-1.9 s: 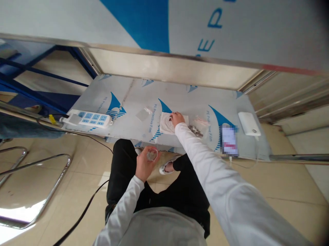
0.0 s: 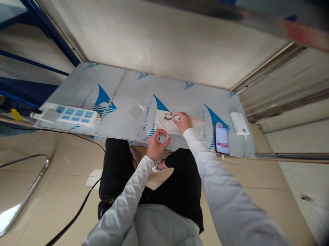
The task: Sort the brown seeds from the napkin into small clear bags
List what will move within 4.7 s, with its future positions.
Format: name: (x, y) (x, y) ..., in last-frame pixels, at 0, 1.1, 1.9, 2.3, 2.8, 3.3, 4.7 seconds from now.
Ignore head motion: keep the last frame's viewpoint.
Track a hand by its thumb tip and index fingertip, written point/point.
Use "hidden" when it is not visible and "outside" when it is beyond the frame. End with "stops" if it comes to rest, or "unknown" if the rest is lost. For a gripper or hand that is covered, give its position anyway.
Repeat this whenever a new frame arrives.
small clear zip bag: (162, 139) (164, 139) (163, 140) (163, 143) (169, 144) (167, 144) (168, 153)
left hand: (170, 138)/(166, 135) (171, 139)/(167, 136) (171, 140)/(167, 137) (171, 143)/(167, 140) (176, 152)/(172, 140) (164, 137)/(163, 137) (171, 147)/(169, 146)
right hand: (175, 121)/(173, 117) (167, 119)/(167, 118) (175, 120)/(174, 119) (174, 117)/(173, 118) (168, 149)/(167, 150) (173, 142)/(173, 135) (172, 148)/(171, 147)

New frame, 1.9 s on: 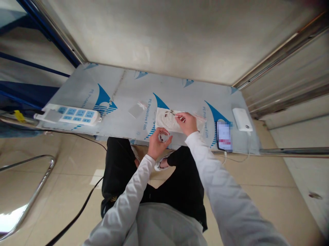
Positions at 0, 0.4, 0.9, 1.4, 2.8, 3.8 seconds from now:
small clear zip bag: (163, 137) (164, 140) (169, 142) (167, 141) (168, 150) (163, 147)
left hand: (171, 137)/(167, 134) (171, 140)/(167, 137) (177, 149)/(172, 137) (164, 134)/(163, 134) (171, 144)/(169, 143) (162, 143)/(164, 145)
right hand: (175, 118)/(174, 116) (174, 114)/(173, 115) (168, 146)/(167, 148) (172, 139)/(173, 132) (172, 144)/(171, 144) (164, 142)/(163, 140)

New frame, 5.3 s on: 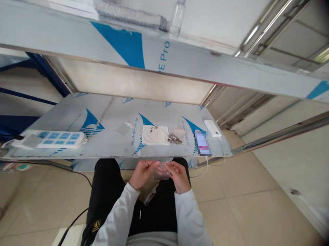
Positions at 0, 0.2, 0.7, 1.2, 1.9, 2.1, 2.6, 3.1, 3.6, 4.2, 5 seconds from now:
small clear zip bag: (161, 171) (158, 164) (182, 134) hidden hidden hidden hidden hidden hidden hidden hidden
small clear zip bag: (124, 128) (124, 128) (125, 129) (147, 141) (152, 153) (152, 154) (148, 151) (136, 160) (135, 160) (142, 153) (131, 157)
left hand: (160, 163)/(165, 167) (155, 158)/(161, 163) (128, 133)/(125, 130) (144, 148)/(146, 144) (149, 153)/(148, 156) (149, 154)/(148, 158) (152, 153)/(150, 146) (143, 159)/(140, 153) (142, 159)/(139, 154) (148, 152)/(145, 147) (139, 155)/(136, 150)
right hand: (166, 164)/(165, 166) (161, 160)/(161, 162) (186, 128)/(190, 126) (149, 141)/(149, 139) (154, 148)/(152, 146) (156, 151)/(150, 153) (151, 146)/(151, 146) (156, 128)/(154, 128) (157, 125)/(156, 125) (145, 144)/(142, 143) (152, 133)/(150, 133)

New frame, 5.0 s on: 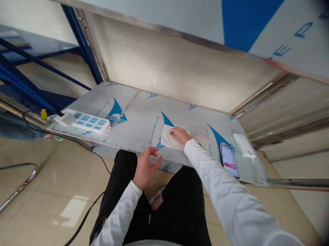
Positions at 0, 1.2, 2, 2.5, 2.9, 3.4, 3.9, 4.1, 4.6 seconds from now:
small clear zip bag: (154, 159) (154, 161) (164, 166) (171, 165) (172, 167) (172, 169) stops
loose brown seeds: (171, 133) (181, 137) (160, 174) hidden hidden hidden hidden hidden hidden
left hand: (160, 157)/(157, 152) (160, 159)/(157, 154) (172, 171)/(166, 151) (168, 159)/(166, 160) (168, 161)/(167, 162) (171, 164)/(169, 166) stops
right hand: (172, 135)/(170, 135) (182, 136)/(180, 135) (174, 167)/(173, 168) (177, 162)/(174, 159) (179, 162)/(178, 162) (177, 165)/(176, 167) (177, 166)/(174, 165) (176, 166)/(174, 167) (179, 168)/(178, 167)

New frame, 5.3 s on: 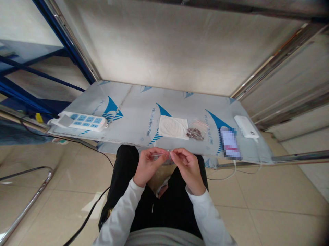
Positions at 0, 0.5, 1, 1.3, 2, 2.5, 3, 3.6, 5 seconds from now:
small clear zip bag: (169, 157) (169, 158) (169, 158) (168, 158) (201, 126) (199, 122) (212, 115) (136, 116) (145, 120)
clear bags filled with brown seeds: (196, 132) (196, 132) (196, 132) (196, 132) (196, 132) (199, 127) (211, 120) (131, 120) (134, 124)
left hand: (169, 155)/(168, 155) (168, 155)/(167, 156) (167, 155)/(167, 157) (166, 153)/(170, 153) (154, 146)/(158, 148) (154, 145)/(158, 148) (156, 146)/(160, 149) (128, 145)/(136, 147) (142, 126)/(138, 121)
right hand: (171, 155)/(171, 155) (173, 153)/(173, 156) (172, 154)/(172, 155) (172, 155)/(169, 155) (200, 128)/(203, 124) (203, 123)/(206, 123) (209, 117)/(213, 118) (137, 116)/(143, 113) (197, 137)/(199, 133)

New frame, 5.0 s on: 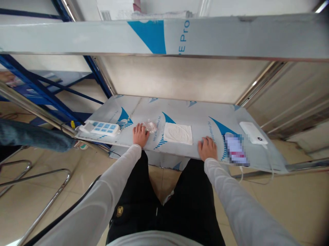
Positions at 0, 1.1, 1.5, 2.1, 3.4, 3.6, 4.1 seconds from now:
small clear zip bag: (151, 126) (154, 125) (159, 141) (159, 141) (168, 150) (166, 152) (164, 152)
left hand: (148, 131)/(145, 127) (155, 128)/(151, 125) (152, 137)/(151, 139) (160, 140)/(160, 139) (165, 146)/(164, 148) (164, 143)/(163, 145) (161, 143)/(162, 143)
right hand: (200, 142)/(202, 138) (173, 129)/(179, 123) (167, 134)/(166, 133) (159, 144)/(158, 132) (173, 145)/(170, 147) (171, 146)/(168, 143) (157, 160)/(162, 138)

